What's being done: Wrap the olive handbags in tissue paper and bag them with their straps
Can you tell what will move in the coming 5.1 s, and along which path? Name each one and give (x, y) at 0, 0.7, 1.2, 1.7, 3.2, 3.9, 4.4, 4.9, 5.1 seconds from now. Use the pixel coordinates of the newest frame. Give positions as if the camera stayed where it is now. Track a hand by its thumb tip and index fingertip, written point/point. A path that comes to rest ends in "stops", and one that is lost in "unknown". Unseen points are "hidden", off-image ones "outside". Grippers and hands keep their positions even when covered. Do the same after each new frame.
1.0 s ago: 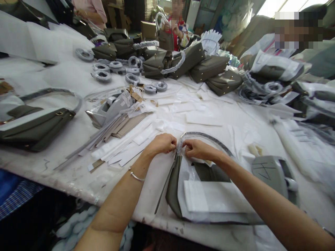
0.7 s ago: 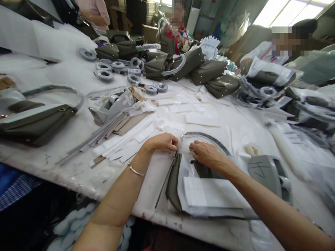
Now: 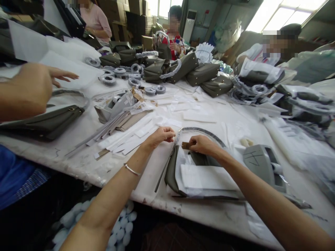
small brown tag: (186, 145) (172, 138) (170, 138) (170, 140) (168, 144) (162, 160) stops
left hand: (176, 136)/(173, 137) (171, 132)/(171, 132) (173, 129)/(171, 133) (174, 130)/(170, 134) (170, 139)/(165, 141) (178, 127)/(174, 133) (188, 119)/(190, 114) (174, 96)/(172, 94) (159, 92)/(156, 89)
right hand: (191, 148)/(190, 147) (171, 135)/(174, 139) (173, 138)/(174, 139) (171, 138)/(174, 145) (176, 141)/(171, 141) (173, 138)/(171, 134) stops

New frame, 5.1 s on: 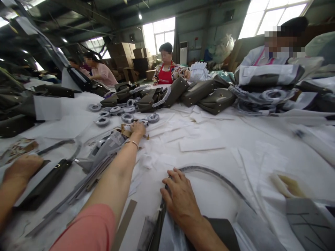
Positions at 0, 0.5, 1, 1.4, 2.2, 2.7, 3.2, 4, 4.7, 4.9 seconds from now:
coiled strap in plastic: (141, 123) (179, 145) (193, 192) (188, 178) stops
left hand: (150, 124)/(147, 121) (187, 153)/(179, 149) (196, 185)/(204, 180) (188, 171)/(189, 169) (185, 170)/(187, 161) (171, 161)/(171, 154) (137, 173)/(141, 172) (133, 157)/(136, 156) (142, 149)/(142, 146) (98, 177)/(101, 177)
right hand: (164, 189)/(161, 183) (155, 197)/(154, 190) (144, 230)/(145, 225) (144, 231)/(146, 228) (195, 176)/(189, 160) (191, 171)/(189, 163) stops

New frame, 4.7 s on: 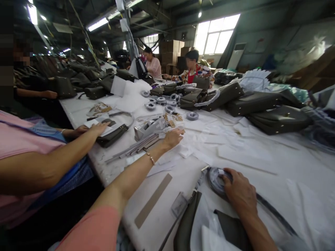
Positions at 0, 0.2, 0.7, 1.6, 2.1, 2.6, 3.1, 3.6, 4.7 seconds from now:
coiled strap in plastic: (219, 181) (221, 181) (220, 180) (220, 179) (224, 185) stops
cardboard strip: (153, 201) (153, 201) (153, 201) (160, 193) (166, 167) (244, 164) (234, 160) (233, 161) (227, 164)
long tissue paper band: hidden hidden hidden hidden hidden hidden (215, 208) (209, 203) (213, 193)
left hand: (182, 138)/(182, 136) (148, 145)/(149, 146) (126, 148)/(127, 145) (154, 211)/(151, 203) (161, 176)/(157, 180) (238, 171)/(229, 179) (230, 171)/(226, 177) (227, 173)/(220, 175) (217, 170)/(225, 163)
right hand: (227, 175)/(226, 171) (227, 175)/(227, 171) (226, 174)/(227, 170) (226, 176)/(227, 170) (232, 167)/(230, 161) (242, 171)/(233, 160) (228, 164)/(225, 160) (235, 164)/(232, 162) (248, 168)/(236, 161)

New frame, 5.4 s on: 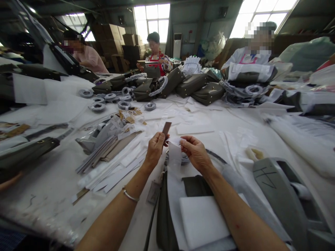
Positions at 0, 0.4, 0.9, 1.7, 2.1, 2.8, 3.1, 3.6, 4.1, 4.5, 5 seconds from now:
olive handbag: (199, 211) (199, 211) (201, 212) (205, 201) (204, 201) (211, 205) (208, 202) (205, 203) (209, 205) (210, 205) (210, 202)
cardboard strip: (165, 132) (146, 140) (125, 169) stops
long tissue paper band: (175, 167) (175, 172) (175, 174) (175, 189) (173, 200) (181, 214) (183, 215) (178, 196) (183, 218) outside outside
left hand: (164, 133)/(167, 136) (144, 128)/(132, 115) outside/(202, 239) outside/(188, 244) outside/(188, 245) outside/(187, 227) outside/(189, 241) outside/(192, 244) outside/(193, 246) outside/(193, 248) outside
right hand: (182, 140)/(184, 139) (187, 139)/(192, 131) (177, 145)/(175, 154) (185, 186)/(174, 161) (180, 197)/(181, 195) outside (187, 209)/(185, 208) (174, 177)/(174, 180) (177, 192)/(176, 190) outside outside

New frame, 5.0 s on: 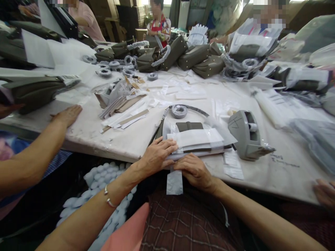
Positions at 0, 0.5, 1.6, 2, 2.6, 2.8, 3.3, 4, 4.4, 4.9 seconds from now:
long tissue paper band: (175, 180) (175, 177) (172, 133) (173, 132) (172, 131) (172, 132) (173, 129) (173, 129) (172, 131) (169, 134)
left hand: (173, 161)/(178, 149) (171, 148)/(176, 146) (171, 139)/(170, 144) (172, 137)/(174, 139) (181, 151)/(180, 141) (179, 150)/(180, 141) stops
right hand: (179, 170)/(175, 172) (179, 165)/(175, 168) (176, 131)/(177, 132) (175, 132)/(176, 132) (181, 122)/(183, 122) (238, 115)/(236, 119) (264, 135)/(256, 141) (271, 154)/(274, 162) (241, 155)/(247, 163) (174, 134)/(176, 133)

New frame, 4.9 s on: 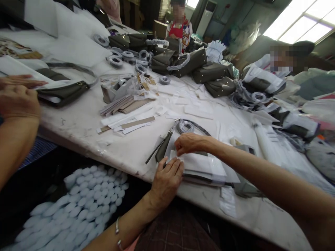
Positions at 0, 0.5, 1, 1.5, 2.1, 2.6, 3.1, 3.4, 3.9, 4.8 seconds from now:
coiled strap in plastic: (185, 127) (185, 127) (185, 127) (183, 128) (183, 133) (186, 135) (187, 135) (186, 133) (185, 132) (183, 127)
cardboard strip: hidden hidden hidden hidden hidden (176, 117) (175, 118) (201, 102) (193, 133) (187, 123)
long tissue paper band: (175, 153) (179, 151) (178, 152) (179, 162) stops
left hand: (182, 173)/(185, 164) (182, 174)/(185, 164) (185, 173)/(184, 168) (175, 123)/(177, 121) (176, 123)/(182, 120) (183, 126)/(183, 122) (183, 126)/(183, 124) (181, 125)/(182, 124) (181, 124)/(182, 123) (184, 112)/(180, 121)
right hand: (180, 155)/(182, 154) (180, 136)/(182, 131) (176, 145)/(177, 143) (188, 126)/(187, 125) (185, 126)/(184, 124) (185, 118)/(183, 117) (181, 117)/(181, 117) (193, 106)/(196, 108) (191, 131)/(189, 132) (190, 123)/(184, 115)

